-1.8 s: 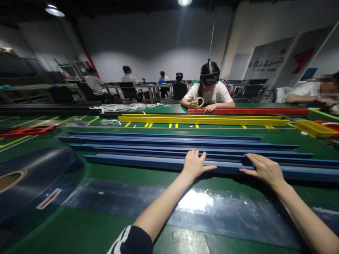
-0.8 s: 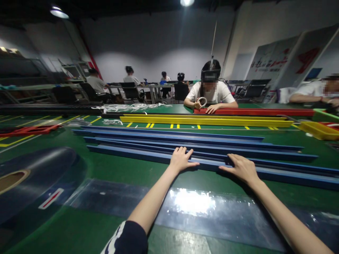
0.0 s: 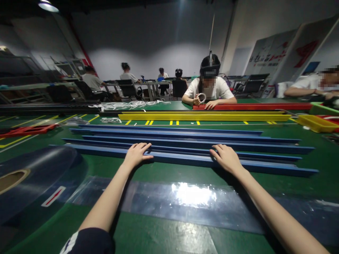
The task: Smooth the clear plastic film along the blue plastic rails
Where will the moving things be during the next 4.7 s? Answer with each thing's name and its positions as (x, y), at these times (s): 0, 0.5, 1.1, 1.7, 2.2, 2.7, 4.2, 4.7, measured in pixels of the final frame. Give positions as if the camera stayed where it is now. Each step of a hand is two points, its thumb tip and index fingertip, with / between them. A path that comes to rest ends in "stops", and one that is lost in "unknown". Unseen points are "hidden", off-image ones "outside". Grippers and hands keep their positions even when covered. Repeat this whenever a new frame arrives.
blue plastic rail: (183, 157) (171, 156) (148, 156) (145, 156) (145, 158) stops
left hand: (152, 155)/(152, 145) (153, 150)/(153, 145) (193, 155)/(191, 152) (182, 153)/(183, 151) (184, 154)/(183, 149) (184, 154)/(183, 149) (204, 199)/(199, 184) (191, 196)/(190, 184)
right hand: (211, 151)/(212, 148) (225, 151)/(226, 155) (195, 153)/(197, 157) (224, 152)/(224, 157) (225, 155)/(223, 156) (225, 156)/(222, 153) stops

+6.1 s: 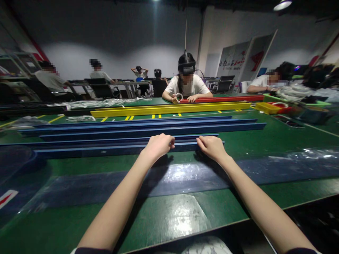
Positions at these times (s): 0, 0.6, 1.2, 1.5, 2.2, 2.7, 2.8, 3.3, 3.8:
clear plastic film strip: (184, 155) (181, 144) (178, 144) (178, 143) (179, 140) (182, 140) stops
left hand: (171, 146)/(172, 147) (161, 134)/(156, 135) (155, 138)/(150, 135) (151, 136)/(145, 135) (167, 134)/(168, 134) (183, 146)/(182, 139) (181, 144)/(179, 139) (183, 146)/(182, 140) (183, 146)/(181, 143)
right hand: (198, 139)/(201, 144) (204, 135)/(209, 138) (206, 135)/(206, 137) (204, 136)/(205, 140) (188, 150)/(187, 142) (195, 143)/(195, 138) (200, 139)/(200, 138) (193, 144)/(194, 142) (196, 140)/(199, 141)

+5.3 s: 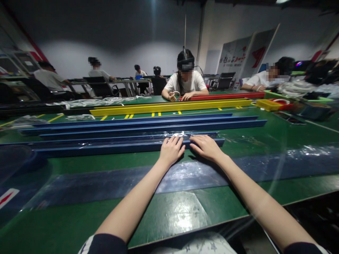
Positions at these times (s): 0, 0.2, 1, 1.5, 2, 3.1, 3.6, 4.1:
right hand: (190, 145)/(189, 141) (196, 139)/(198, 141) (194, 142)/(193, 140) (193, 142)/(193, 141) (202, 134)/(204, 139) (200, 136)/(202, 141) (199, 137)/(201, 141) (194, 142)/(194, 143)

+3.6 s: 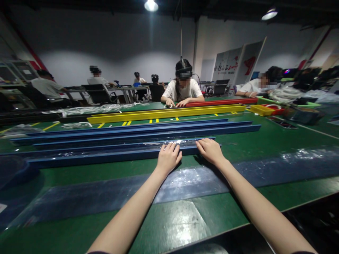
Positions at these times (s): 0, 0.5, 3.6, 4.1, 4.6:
right hand: (197, 143)/(199, 147) (191, 148)/(191, 149) unknown

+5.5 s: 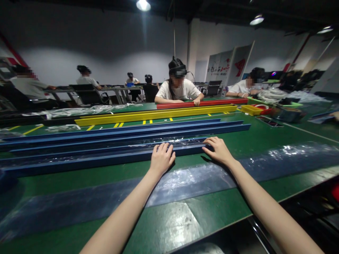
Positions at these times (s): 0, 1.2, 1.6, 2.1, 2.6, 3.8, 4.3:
right hand: (203, 149)/(203, 145) (211, 148)/(207, 145) (210, 148)/(207, 145) (211, 147)/(207, 145) (211, 147)/(207, 146) (211, 146)/(210, 146) (211, 146)/(211, 148)

